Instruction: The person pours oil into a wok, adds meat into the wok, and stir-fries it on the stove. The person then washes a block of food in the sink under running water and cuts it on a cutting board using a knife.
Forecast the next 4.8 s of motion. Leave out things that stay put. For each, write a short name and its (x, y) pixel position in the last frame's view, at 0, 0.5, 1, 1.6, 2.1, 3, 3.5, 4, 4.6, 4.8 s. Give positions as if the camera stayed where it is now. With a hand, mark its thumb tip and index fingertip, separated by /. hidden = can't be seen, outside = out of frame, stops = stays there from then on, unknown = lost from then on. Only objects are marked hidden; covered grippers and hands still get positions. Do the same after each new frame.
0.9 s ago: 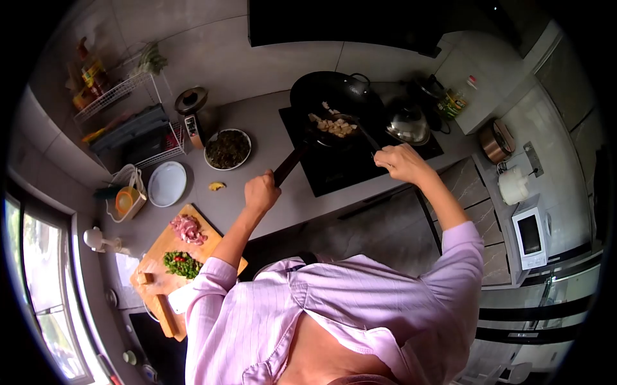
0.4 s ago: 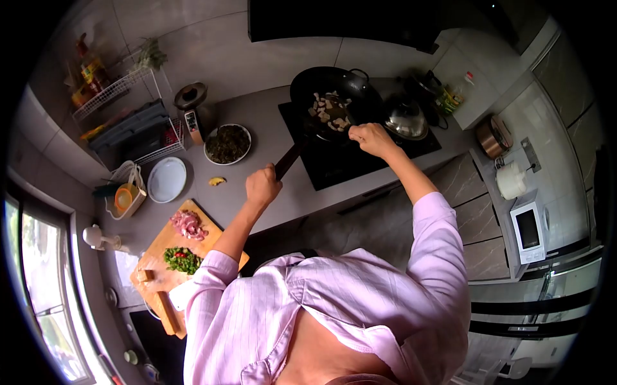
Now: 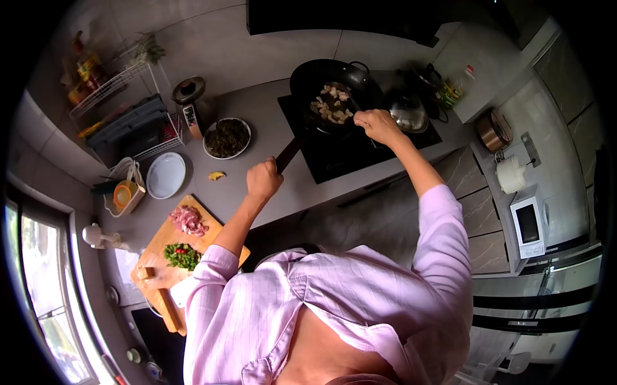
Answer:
dark spatula: (353, 104) (356, 128) (344, 128) (368, 107) (371, 111) (370, 103) (356, 99) (370, 115) (347, 121) (353, 124)
right hand: (359, 121)/(360, 121) (373, 147)/(372, 149) (354, 149)/(353, 149) (403, 80)/(398, 84) (404, 90)/(400, 95) (402, 96)/(398, 99) (363, 88)/(360, 92) (388, 137)/(388, 139) (367, 145)/(364, 145) (376, 153)/(371, 152)

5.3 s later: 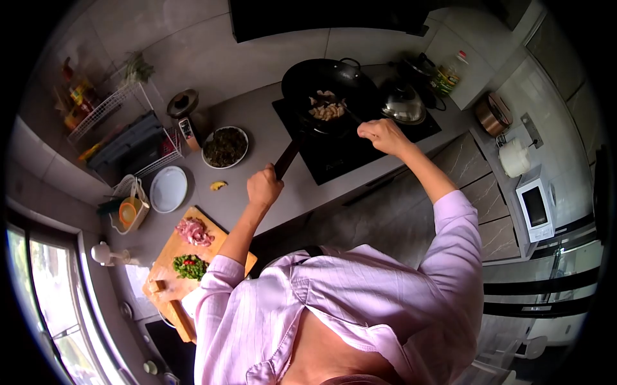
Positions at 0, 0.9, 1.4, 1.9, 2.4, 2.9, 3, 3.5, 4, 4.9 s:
dark spatula: (351, 116) (355, 118) (353, 129) (346, 132) (348, 123) (350, 130) (349, 129) (342, 138) hidden hidden
black wok: (328, 95) (328, 95) (328, 96) (330, 95) (331, 94) (358, 98) (359, 100) (362, 98) hidden hidden
steel cleaver: (189, 302) (189, 302) (189, 302) (189, 302) (189, 302) (189, 302) (189, 302) (189, 302) (189, 302) (181, 333)
left hand: (277, 181)/(271, 173) (277, 181)/(271, 172) (277, 181)/(272, 173) (277, 181)/(271, 173) (277, 182)/(270, 173) (279, 183)/(271, 175) (277, 183)/(270, 176) (268, 200)/(258, 179) (244, 287)/(238, 285) (166, 312)/(159, 312)
right hand: (364, 135)/(363, 135) (375, 144)/(372, 144) (378, 159)/(376, 158) (372, 161)/(370, 161) (361, 152)/(357, 150) (345, 163)/(349, 160) (342, 165)/(346, 163) (339, 166)/(343, 152) (271, 247)/(269, 245) (226, 300)/(212, 292)

